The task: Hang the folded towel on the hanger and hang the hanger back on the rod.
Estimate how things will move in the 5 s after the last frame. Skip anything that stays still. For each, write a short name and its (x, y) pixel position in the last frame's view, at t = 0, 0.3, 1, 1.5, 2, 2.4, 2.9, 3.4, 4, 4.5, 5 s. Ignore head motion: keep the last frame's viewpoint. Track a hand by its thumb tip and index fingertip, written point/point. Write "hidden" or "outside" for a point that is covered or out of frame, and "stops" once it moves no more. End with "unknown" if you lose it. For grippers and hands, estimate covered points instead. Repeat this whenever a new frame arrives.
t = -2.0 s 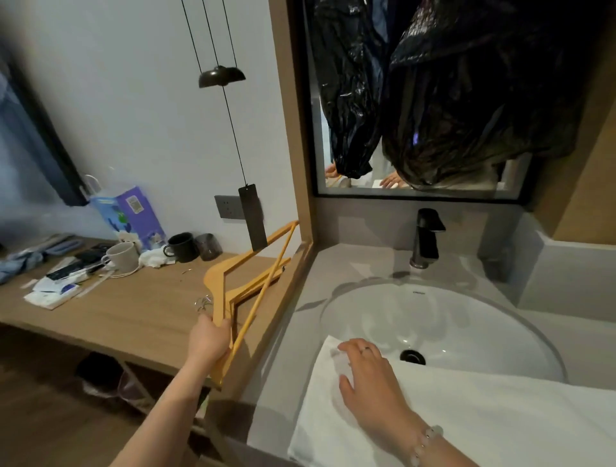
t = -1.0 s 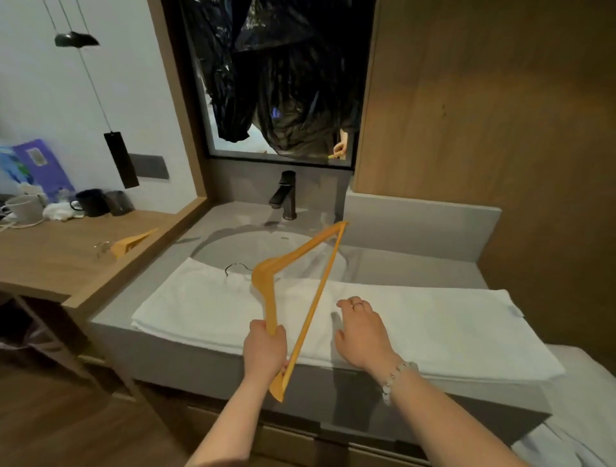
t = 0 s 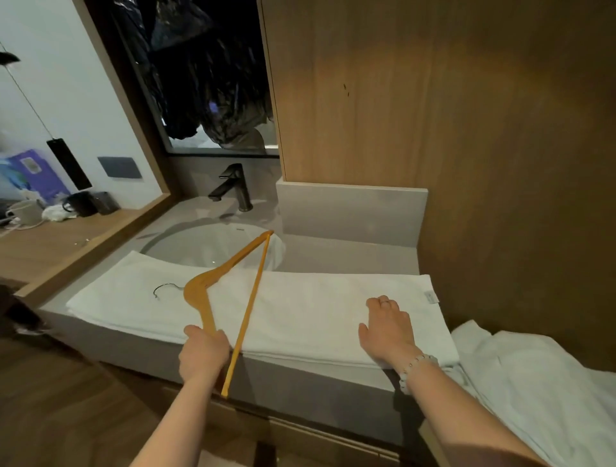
wooden hanger: (199, 291) (199, 292) (199, 292) (199, 292) (199, 292) (197, 290) (196, 289) (196, 290) (196, 290) (190, 281) (183, 261)
folded white towel: (269, 313) (269, 313) (270, 316) (267, 315) (264, 317) (308, 308) (322, 320) (321, 338) (316, 333) (284, 324) (269, 326)
left hand: (219, 332)/(199, 336) (296, 283)/(268, 262) (446, 343)/(425, 311) (413, 301)/(407, 309) (308, 273)/(309, 275) (250, 279)/(259, 288) (285, 277)/(274, 279) (292, 266)/(288, 249) (275, 265)/(274, 249) (188, 274)/(166, 285) (195, 280)/(190, 285)
right hand: (361, 316)/(366, 297) (402, 307)/(404, 284) (436, 321)/(439, 325) (457, 306)/(448, 314) (316, 264)/(310, 266) (268, 295)/(269, 283) (265, 305)/(254, 312) (308, 255)/(309, 242) (273, 261)/(274, 253) (232, 266)/(235, 265) (205, 269)/(205, 275)

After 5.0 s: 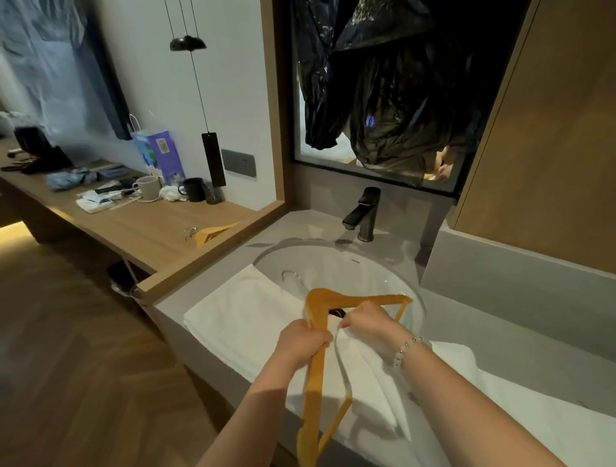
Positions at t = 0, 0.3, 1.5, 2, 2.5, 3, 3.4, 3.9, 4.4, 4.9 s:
wooden hanger: (320, 304) (351, 280) (451, 326) (473, 369) (480, 405) (468, 416) (471, 411) stops
folded white towel: (361, 380) (362, 379) (325, 369) (330, 367) (330, 370) (328, 362) (334, 355) (339, 355) (348, 367) (348, 367)
left hand: (331, 335)/(324, 340) (339, 314)/(351, 315) (231, 278)/(232, 281) (232, 273)/(232, 279) (229, 276)/(224, 283) (225, 277)/(220, 283) (207, 288)/(198, 301) (211, 298)/(197, 315) (440, 341)/(431, 319) outside
right hand: (340, 319)/(338, 326) (319, 292)/(322, 310) (429, 320)/(417, 339) (442, 354)/(436, 376) (441, 402)/(446, 433) (445, 393)/(486, 450) (255, 346)/(281, 317) (255, 357)/(277, 319) (417, 367)/(434, 339) outside

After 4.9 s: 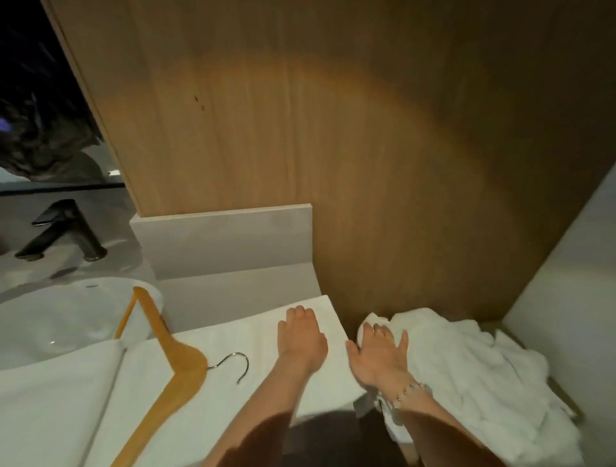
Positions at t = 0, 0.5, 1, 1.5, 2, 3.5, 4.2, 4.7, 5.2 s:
wooden hanger: (188, 366) (188, 366) (188, 366) (180, 367) (112, 318) (148, 346) (134, 379) (134, 380) (140, 380)
folded white towel: (125, 400) (127, 398) (79, 414) (62, 419) (49, 414) (38, 421) outside (4, 439) outside
left hand: (317, 325)/(307, 308) (331, 294)/(312, 315) (240, 318)/(230, 331) (185, 365)/(166, 364) (118, 326)/(114, 359) (14, 379)/(17, 406) (24, 400)/(25, 406) (16, 407)/(23, 405) outside
right hand: (347, 334)/(363, 320) (328, 330)/(335, 333) (236, 326)/(258, 295) (184, 363)/(185, 330) (224, 328)/(227, 320) (120, 373)/(135, 384) (42, 408)/(65, 367) (133, 423)/(151, 372) (140, 422)/(158, 369)

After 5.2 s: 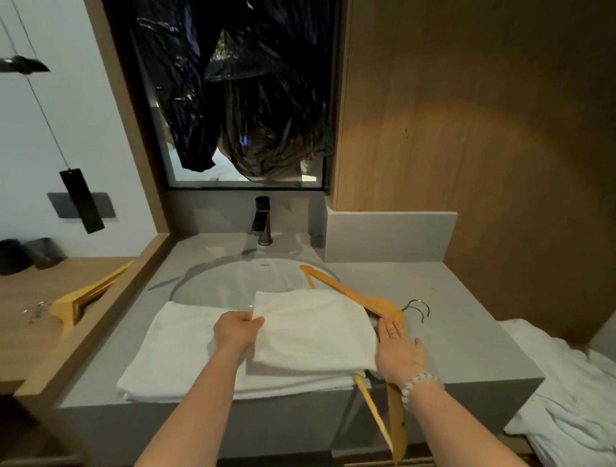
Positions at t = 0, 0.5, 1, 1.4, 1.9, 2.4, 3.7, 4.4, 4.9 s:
wooden hanger: (390, 314) (387, 320) (387, 320) (387, 321) (400, 329) (413, 205) outside outside outside
folded white towel: (260, 347) (251, 343) (252, 344) (250, 343) (250, 343) (304, 315) outside outside outside
left hand: (259, 317)/(253, 319) (154, 338)/(147, 337) (157, 345)/(130, 336) (228, 298)/(216, 277) (358, 336)/(341, 309) (346, 245)/(329, 213) outside outside outside
right hand: (385, 346)/(383, 314) (389, 352)/(385, 320) (389, 356)/(383, 320) (382, 337)/(402, 331) (391, 355)/(400, 364) (404, 247)/(408, 257) unknown

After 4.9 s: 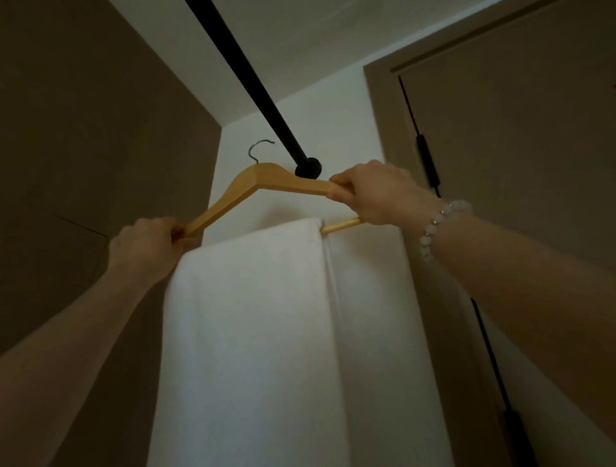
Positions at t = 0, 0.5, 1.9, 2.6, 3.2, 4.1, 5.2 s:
wooden hanger: (260, 177) (261, 168) (216, 259) stops
folded white towel: (252, 351) (251, 311) outside outside outside (325, 439) outside
left hand: (195, 235)/(180, 239) (206, 214)/(199, 211) (231, 320)/(225, 337) outside outside outside/(261, 451) outside/(332, 448)
right hand: (325, 187)/(336, 199) (319, 175)/(332, 189) (354, 378)/(361, 338) outside outside outside outside

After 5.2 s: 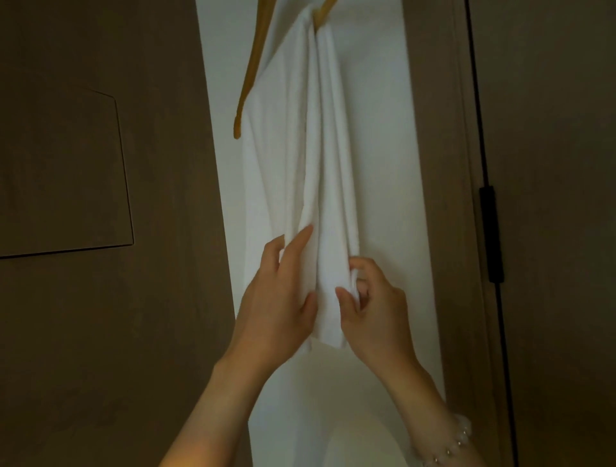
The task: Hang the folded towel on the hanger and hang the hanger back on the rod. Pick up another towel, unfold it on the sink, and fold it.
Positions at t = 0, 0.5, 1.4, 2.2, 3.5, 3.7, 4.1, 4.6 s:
folded white towel: (300, 188) (311, 186) (318, 195) (305, 198) hidden hidden hidden hidden
left hand: (323, 284)/(310, 217) (329, 311)/(327, 286) (280, 207)/(284, 199) (259, 215)/(270, 227) outside outside outside outside
right hand: (334, 286)/(338, 263) (331, 280)/(348, 261) (343, 160)/(393, 144) (330, 168)/(343, 173) outside outside outside outside

